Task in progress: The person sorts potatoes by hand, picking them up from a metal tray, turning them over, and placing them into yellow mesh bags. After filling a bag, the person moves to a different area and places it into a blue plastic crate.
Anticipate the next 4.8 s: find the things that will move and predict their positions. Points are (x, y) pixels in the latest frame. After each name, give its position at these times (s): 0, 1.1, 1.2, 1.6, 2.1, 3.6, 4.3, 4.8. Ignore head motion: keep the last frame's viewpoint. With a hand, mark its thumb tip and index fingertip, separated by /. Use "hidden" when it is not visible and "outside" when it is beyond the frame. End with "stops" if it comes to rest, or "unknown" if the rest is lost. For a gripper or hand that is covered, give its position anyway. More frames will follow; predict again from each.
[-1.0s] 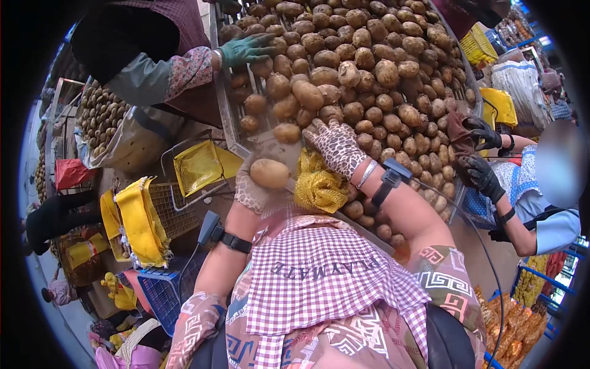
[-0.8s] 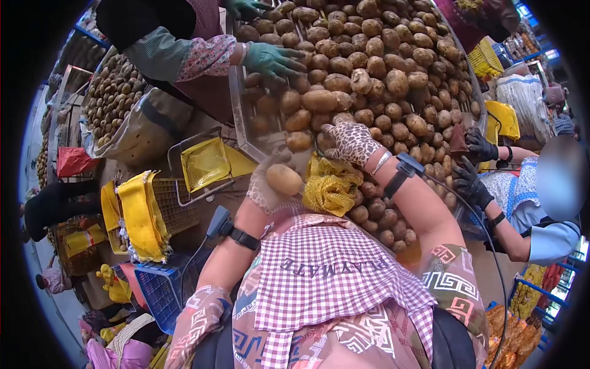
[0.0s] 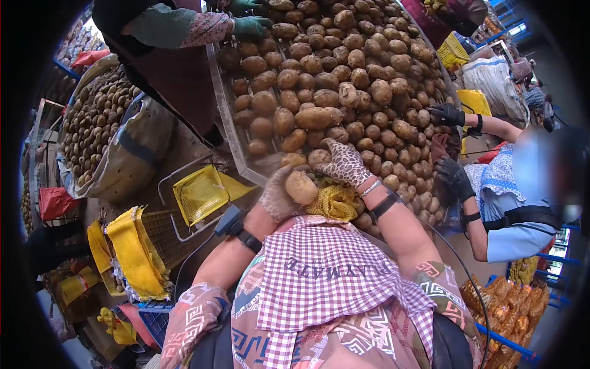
smooth pale oval potato: (301, 187) (270, 207) (227, 212) (201, 197) hidden hidden hidden hidden
muddy brown potato: (320, 159) (276, 170) (220, 181) hidden hidden hidden hidden hidden
long brown potato: (318, 117) (318, 117) (318, 117) (306, 120) (269, 171) (195, 195) hidden hidden
large round potato: (265, 102) (265, 102) (265, 102) (265, 102) (265, 102) (260, 103) (261, 162) (279, 174)
oval brown potato: (294, 140) (294, 140) (294, 140) (294, 140) (291, 141) (296, 159) stops
left hand: (291, 163)/(309, 166) (255, 173)/(280, 175) (204, 190)/(223, 180) (190, 195)/(201, 189) (250, 155)/(270, 151) (183, 189)/(191, 178) (238, 151)/(258, 147) (271, 142)/(294, 141)
right hand: (320, 165)/(326, 141) (296, 130)/(284, 132) (312, 132)/(304, 130) (304, 129)/(301, 105) (284, 153)/(281, 137) (253, 112)/(260, 91) (259, 161)/(251, 142) (333, 100)/(333, 89)

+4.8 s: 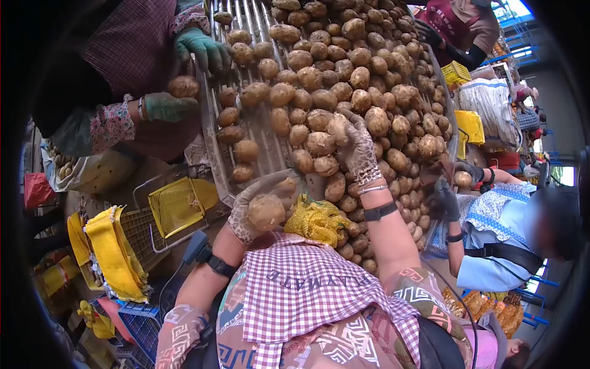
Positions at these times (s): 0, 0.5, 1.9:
large round potato: (265, 212) (241, 228) (205, 233)
scuffed light brown potato: (340, 129) (248, 196) (208, 204)
left hand: (259, 177)/(284, 177) (233, 194)/(258, 187) (186, 202)/(212, 199)
right hand: (332, 132)/(333, 116) (329, 153)/(335, 139) (273, 201)/(269, 189)

